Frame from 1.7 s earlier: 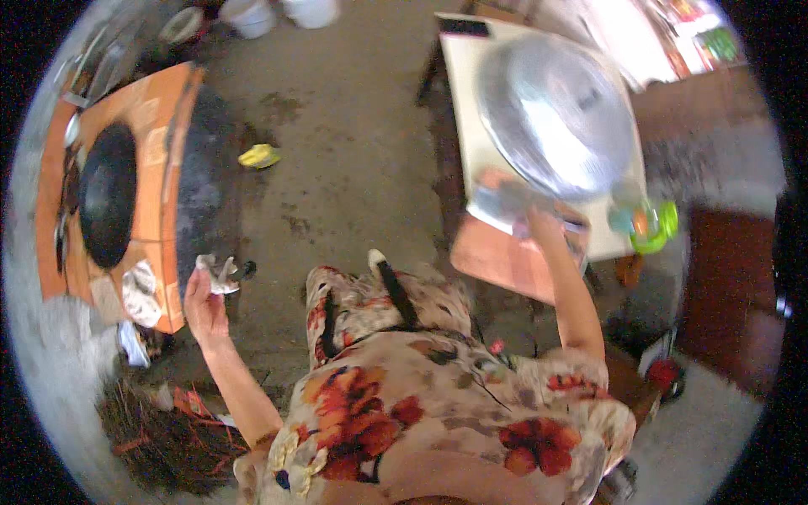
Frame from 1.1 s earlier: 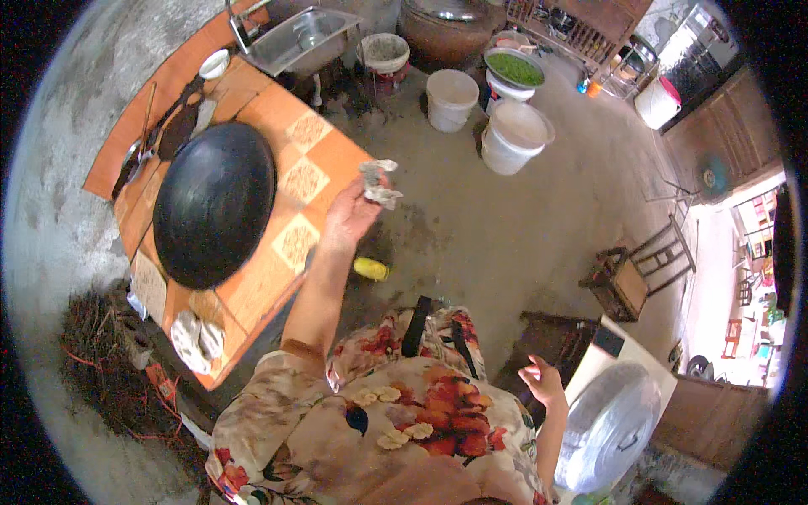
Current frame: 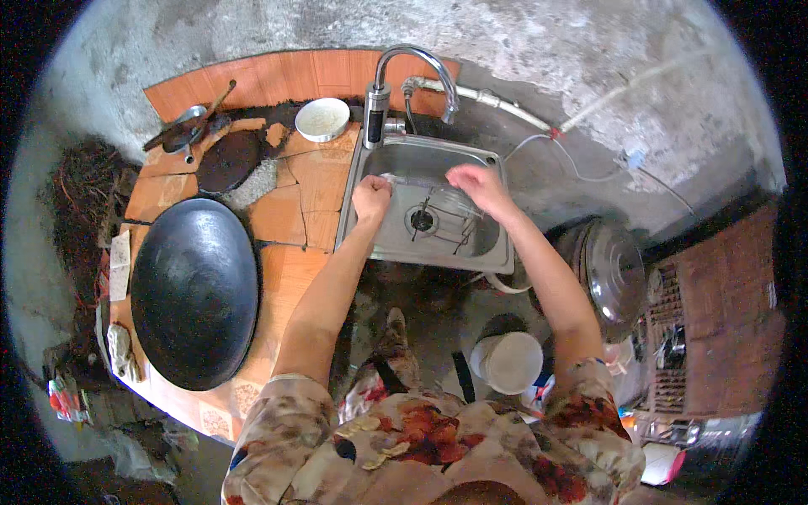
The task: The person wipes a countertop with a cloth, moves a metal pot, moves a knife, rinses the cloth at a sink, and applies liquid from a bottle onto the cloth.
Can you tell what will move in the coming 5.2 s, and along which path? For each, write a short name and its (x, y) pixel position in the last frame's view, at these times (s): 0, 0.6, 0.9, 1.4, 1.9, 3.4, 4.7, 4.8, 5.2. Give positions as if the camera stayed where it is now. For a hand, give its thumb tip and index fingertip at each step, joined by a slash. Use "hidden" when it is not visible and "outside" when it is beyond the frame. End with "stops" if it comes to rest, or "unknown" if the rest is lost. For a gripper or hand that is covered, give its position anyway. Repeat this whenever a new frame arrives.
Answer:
small white cloth: (390, 240) (409, 174) (413, 180) (411, 189) (394, 184) (423, 176) (417, 176) stops
left hand: (386, 188)/(384, 186) (402, 178)/(402, 177) (404, 177)/(405, 177) (409, 182)/(412, 181) (385, 168)/(394, 168) (435, 177)/(433, 184) (398, 166)/(402, 165) (410, 165)/(417, 162) (418, 169)/(422, 168)
right hand: (454, 178)/(451, 176) (395, 142)/(396, 146) (393, 139)/(393, 145) (402, 168)/(402, 177) (436, 170)/(424, 164) (419, 157)/(410, 174) (396, 173)/(394, 169) (409, 165)/(409, 166) (416, 160)/(407, 172)

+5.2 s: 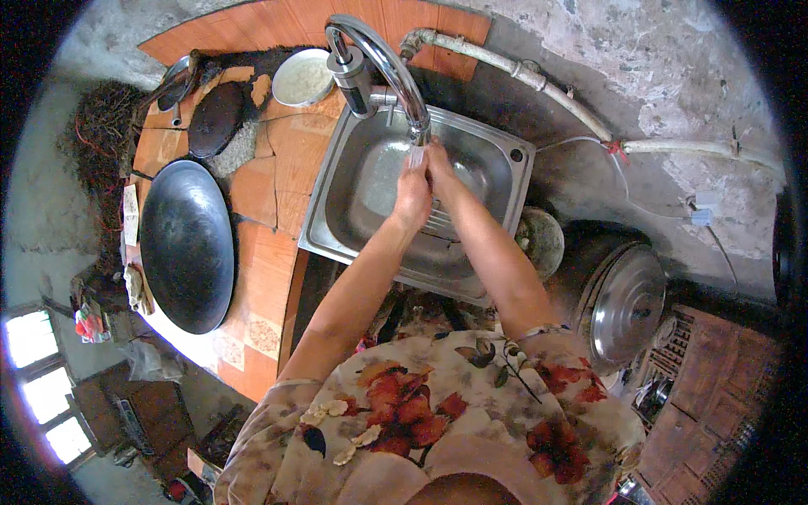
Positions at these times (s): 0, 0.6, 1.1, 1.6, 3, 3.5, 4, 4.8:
small white cloth: (418, 159) (414, 168) (408, 159) (437, 163) (423, 156) (419, 155) (417, 161) (414, 170)
left hand: (417, 153)/(426, 150) (410, 155)/(416, 148) (361, 162)/(351, 144) (390, 177)/(378, 175) (370, 151)/(370, 159) (377, 145)/(388, 153) (395, 153)/(407, 154) (404, 146)/(420, 153)
right hand: (424, 133)/(415, 142) (414, 143)/(410, 145) (459, 159)/(465, 153) (481, 140)/(478, 132) (467, 140)/(464, 142) (458, 139)/(457, 144) (374, 170)/(385, 170) (410, 157)/(414, 155)

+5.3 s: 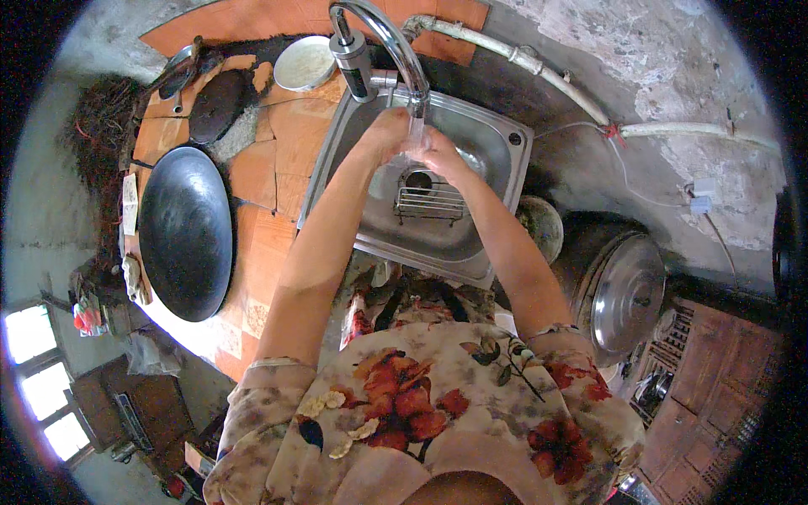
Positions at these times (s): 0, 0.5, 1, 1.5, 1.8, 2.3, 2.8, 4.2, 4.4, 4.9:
small white cloth: (412, 146) (428, 137) (423, 141) (437, 142) (413, 143) (410, 144) (418, 143) (417, 166) (428, 152) (424, 145)
left hand: (413, 117)/(423, 118) (408, 145)/(411, 141) (412, 117)/(422, 114) (374, 141)/(395, 138) (387, 128)/(405, 129) (397, 128)/(412, 127) (408, 130)/(420, 129) (416, 152)/(415, 161) (429, 140)/(436, 141) (442, 154)/(423, 142)
right hand: (409, 151)/(403, 129) (454, 101)/(431, 106) (453, 131)/(441, 126) (381, 144)/(387, 143) (415, 121)/(413, 125) (419, 131)/(420, 129) (430, 128)/(429, 128) (401, 81)/(384, 88) (433, 119)/(409, 130) (437, 135)/(431, 134)

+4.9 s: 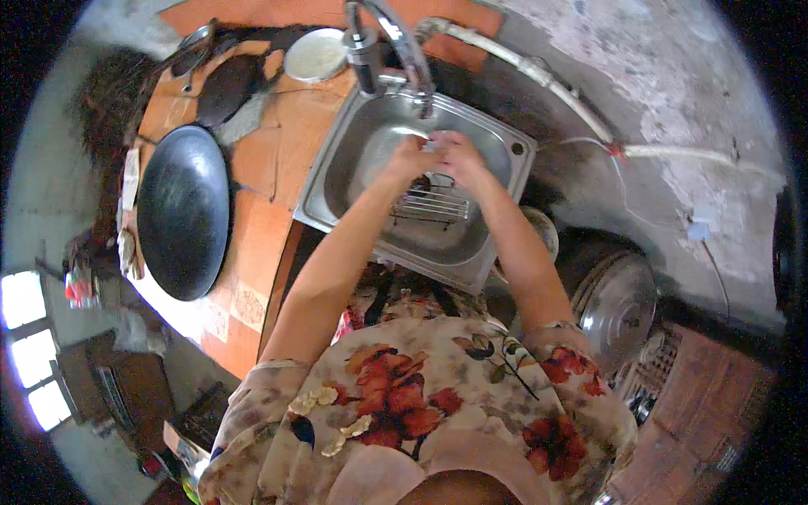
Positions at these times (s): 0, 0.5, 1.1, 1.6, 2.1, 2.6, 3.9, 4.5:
small white cloth: (432, 146) (423, 138) (409, 125) (330, 149) (303, 148) (295, 120) (280, 184) hidden
left hand: (448, 158)/(431, 144) (480, 159)/(468, 160) (418, 135)/(405, 130) (322, 150)/(326, 143) (297, 155)/(295, 155) (286, 130)/(286, 127) (271, 192)/(273, 189) (279, 235)/(271, 226)
right hand: (446, 138)/(440, 136) (481, 134)/(484, 150) (503, 151)/(482, 145) (486, 177)/(480, 176) (483, 170)/(475, 169) (488, 161)/(481, 160) (504, 157)/(496, 153) (497, 152)/(489, 148)

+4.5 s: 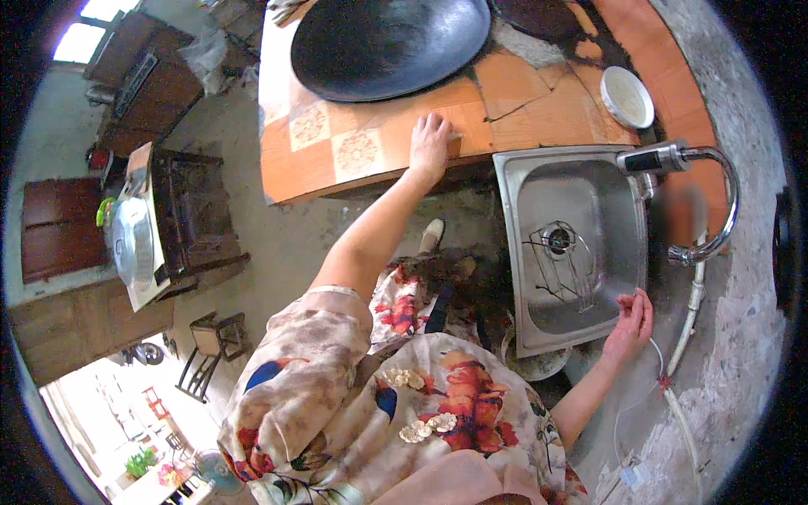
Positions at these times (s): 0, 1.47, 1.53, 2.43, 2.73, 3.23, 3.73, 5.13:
small white cloth: hidden (234, 227) (222, 225) (154, 143) (141, 127) (128, 111) (122, 110) (90, 140)
left hand: (439, 140)/(444, 128) (223, 234)/(231, 223) (212, 233)/(219, 223) (151, 142)/(154, 141) (136, 135)/(136, 134) (120, 121)/(125, 117) (119, 115)/(121, 112) (88, 157)/(89, 157)
right hand: (640, 299)/(638, 289) (247, 218)/(249, 215) (223, 224)/(227, 219) (152, 146)/(153, 141) (144, 119)/(142, 121) (125, 106)/(128, 109) (120, 107)/(122, 110) (88, 134)/(87, 135)

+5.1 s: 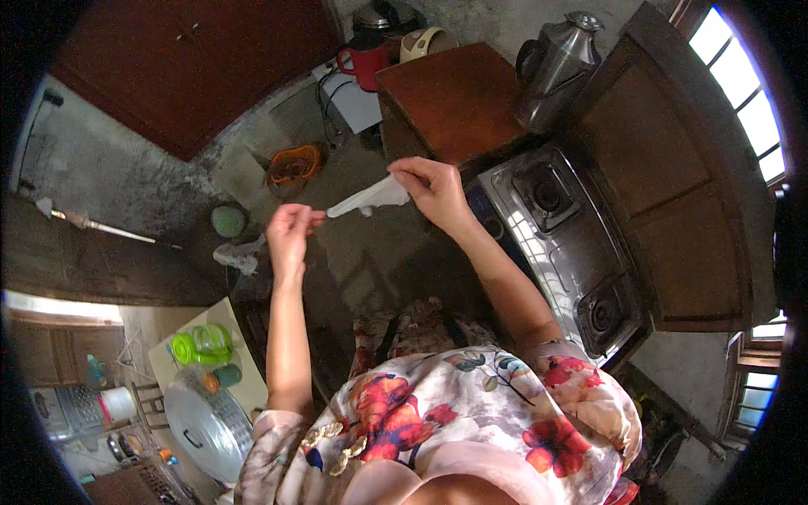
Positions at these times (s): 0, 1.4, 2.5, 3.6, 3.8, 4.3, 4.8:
small white cloth: (375, 196) (452, 84) (448, 86) (488, 69) (485, 67) (463, 79) (456, 77)
left hand: (306, 205)/(309, 208) (435, 65)/(444, 73) (417, 81)/(424, 82) (489, 75)/(490, 60) (482, 77)/(486, 60) (458, 91)/(470, 74) (455, 90)/(463, 72)
right hand: (400, 175)/(395, 169) (475, 95)/(485, 84) (440, 115)/(447, 112) (402, 208)/(405, 209) (409, 199)/(407, 205) (450, 184)/(431, 194) (451, 182)/(432, 190)

